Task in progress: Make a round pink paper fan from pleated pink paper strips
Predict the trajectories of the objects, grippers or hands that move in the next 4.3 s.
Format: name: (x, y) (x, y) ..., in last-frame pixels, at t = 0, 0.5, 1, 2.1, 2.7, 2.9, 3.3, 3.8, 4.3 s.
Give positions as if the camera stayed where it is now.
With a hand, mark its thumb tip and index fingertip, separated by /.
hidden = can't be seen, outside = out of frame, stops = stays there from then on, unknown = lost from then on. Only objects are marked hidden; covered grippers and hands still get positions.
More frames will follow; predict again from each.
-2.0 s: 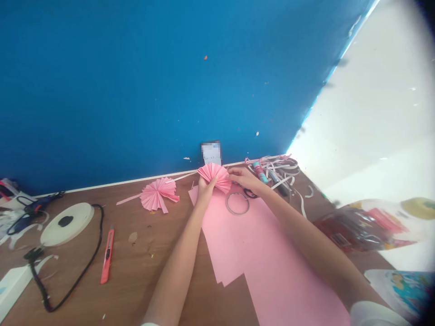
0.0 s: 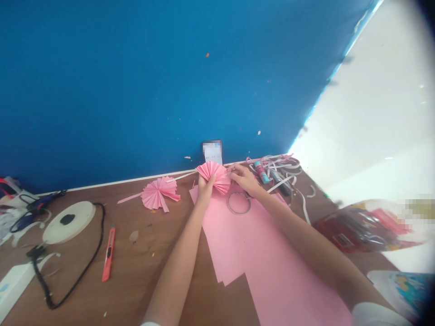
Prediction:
left hand: (215, 175)/(210, 167) (218, 177)/(212, 168) (218, 179)/(210, 171) (215, 176)/(210, 168) (214, 175)/(214, 167) (212, 173)/(212, 168) (219, 177)/(219, 172) (212, 174)/(212, 169) (212, 174)/(212, 170)
right hand: (229, 174)/(229, 174) (229, 177)/(228, 174) (228, 176)/(226, 175) (228, 176)/(229, 175) (226, 176)/(228, 177) (227, 176)/(229, 181) (227, 175)/(226, 175) (225, 180)/(228, 182) (225, 179)/(227, 183)

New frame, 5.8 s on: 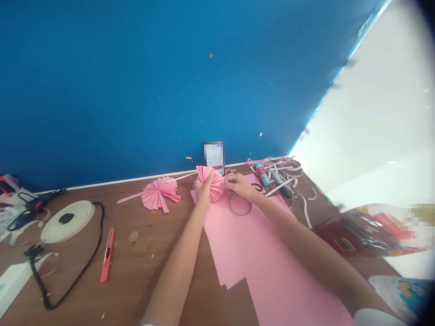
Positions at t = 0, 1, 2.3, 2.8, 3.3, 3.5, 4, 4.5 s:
left hand: (212, 175)/(208, 171) (220, 182)/(216, 170) (220, 178)/(213, 169) (224, 180)/(216, 169) (222, 179)/(214, 169) stops
right hand: (223, 184)/(230, 191) (232, 178)/(228, 180) (226, 178)/(225, 174) (228, 177)/(228, 171) (227, 178)/(227, 172) (227, 178)/(227, 171) (227, 179)/(226, 174) (227, 179)/(227, 178)

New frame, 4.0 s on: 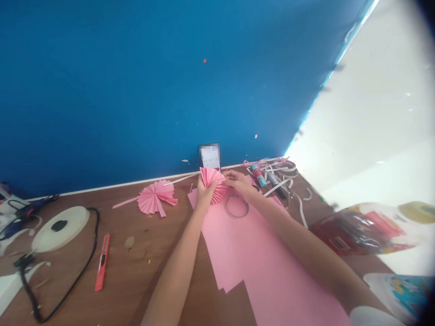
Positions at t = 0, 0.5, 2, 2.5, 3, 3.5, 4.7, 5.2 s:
pink pleated paper fan: (213, 185) (214, 184) (217, 187) (219, 186) (221, 185) (222, 186) (215, 188) (221, 179)
left hand: (217, 180)/(208, 170) (217, 181)/(210, 171) (220, 184)/(216, 174) (220, 182)/(217, 174) (217, 180)/(217, 173) (218, 180)/(220, 175) (208, 176)/(209, 176) (211, 177)/(210, 172)
right hand: (224, 182)/(223, 177) (224, 181)/(224, 180) (228, 178)/(225, 177) (226, 177)/(226, 172) (230, 176)/(228, 170) (226, 177)/(228, 180) (225, 185)/(222, 183) (233, 172)/(232, 169)

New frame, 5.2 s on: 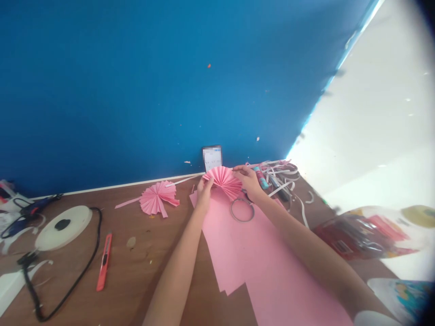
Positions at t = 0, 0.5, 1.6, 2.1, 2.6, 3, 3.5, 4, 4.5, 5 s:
pink pleated paper fan: (223, 181) (222, 185) (229, 190) (231, 192) (231, 193) (229, 197) (226, 195) (226, 197) (227, 197) (230, 205)
right hand: (235, 173)/(234, 171) (234, 182)/(232, 181) (232, 175)/(233, 179) (228, 178)/(224, 174) (229, 179)/(231, 179) (226, 180)/(226, 178) (228, 179)/(228, 180) (226, 177)/(228, 181) (226, 177)/(228, 179) (224, 183)/(225, 185)

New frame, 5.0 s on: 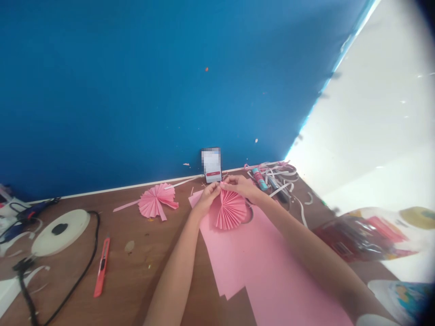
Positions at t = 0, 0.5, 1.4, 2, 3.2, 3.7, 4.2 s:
left hand: (221, 187)/(225, 187) (218, 184)/(221, 183) (218, 185)/(223, 184) (217, 185)/(220, 185) (219, 187)/(220, 187) (218, 186)/(219, 189) (216, 185)/(216, 188)

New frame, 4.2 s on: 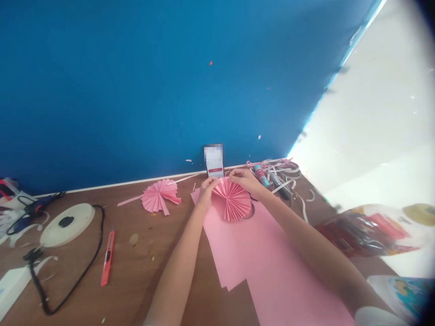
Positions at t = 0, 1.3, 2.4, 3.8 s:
pink pleated paper fan: (231, 199) (232, 196) (233, 194) (226, 173)
left hand: (218, 181)/(218, 184) (217, 180)/(217, 183) (222, 182)/(220, 177) (218, 182)/(215, 173)
right hand: (230, 179)/(230, 180) (232, 176)/(232, 178) (229, 176)/(228, 173) (236, 167)/(237, 160)

